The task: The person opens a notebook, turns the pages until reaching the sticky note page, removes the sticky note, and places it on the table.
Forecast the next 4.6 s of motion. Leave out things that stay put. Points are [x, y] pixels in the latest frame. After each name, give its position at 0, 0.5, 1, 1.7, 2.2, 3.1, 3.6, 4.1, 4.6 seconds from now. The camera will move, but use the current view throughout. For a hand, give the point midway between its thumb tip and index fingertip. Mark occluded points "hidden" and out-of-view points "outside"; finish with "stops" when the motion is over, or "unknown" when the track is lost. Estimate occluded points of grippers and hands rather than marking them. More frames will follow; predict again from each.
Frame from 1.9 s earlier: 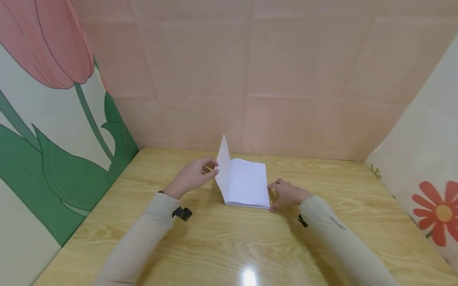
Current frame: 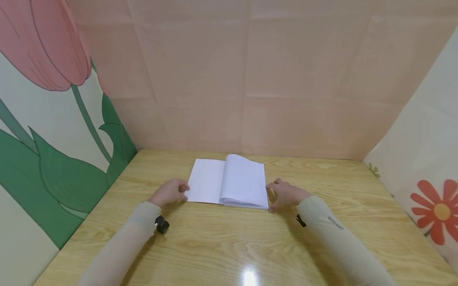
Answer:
left hand: [196, 195] [196, 196] [196, 195] [196, 194] [208, 170] [257, 187] [257, 199] stops

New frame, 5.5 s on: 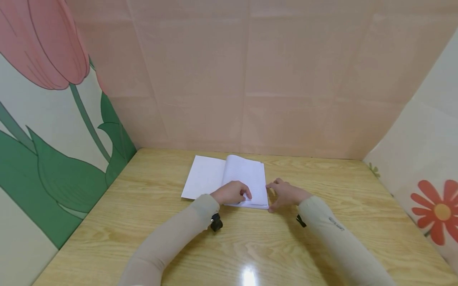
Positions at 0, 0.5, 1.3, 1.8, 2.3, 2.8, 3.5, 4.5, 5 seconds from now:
left hand: [256, 200] [256, 198] [246, 180] [225, 174] [205, 180] [199, 191] [197, 198] stops

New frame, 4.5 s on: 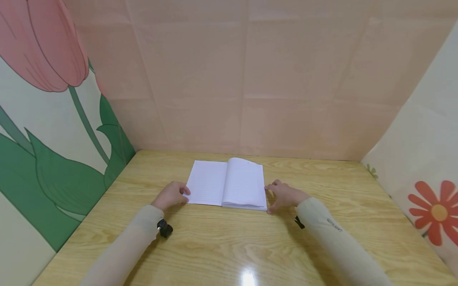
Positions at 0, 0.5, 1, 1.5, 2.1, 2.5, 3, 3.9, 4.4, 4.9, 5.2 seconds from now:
left hand: [197, 199] [196, 197] [211, 176] [252, 184] [260, 203] [260, 205] [258, 203] [259, 201] [256, 191] [246, 177] [237, 175]

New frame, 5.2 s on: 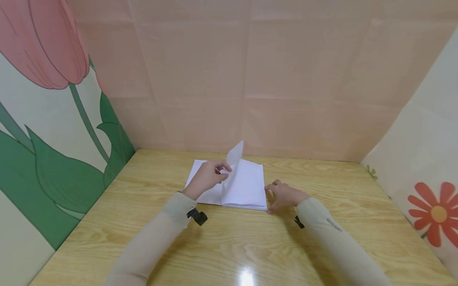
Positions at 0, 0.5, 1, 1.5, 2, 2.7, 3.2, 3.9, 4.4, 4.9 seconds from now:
left hand: [237, 174] [219, 174] [203, 184] [198, 192] [197, 196] [196, 197] [196, 197] [236, 180] [261, 200] [261, 204]

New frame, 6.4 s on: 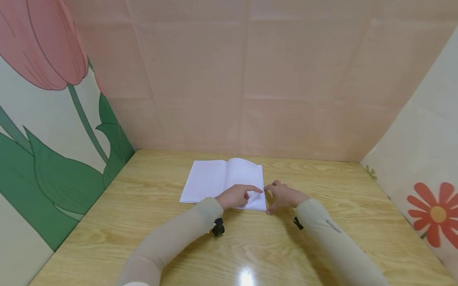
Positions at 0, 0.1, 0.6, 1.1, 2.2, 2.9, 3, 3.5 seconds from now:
left hand: [262, 197] [262, 197] [261, 197] [259, 200] [254, 187] [224, 174] [220, 174] [201, 182]

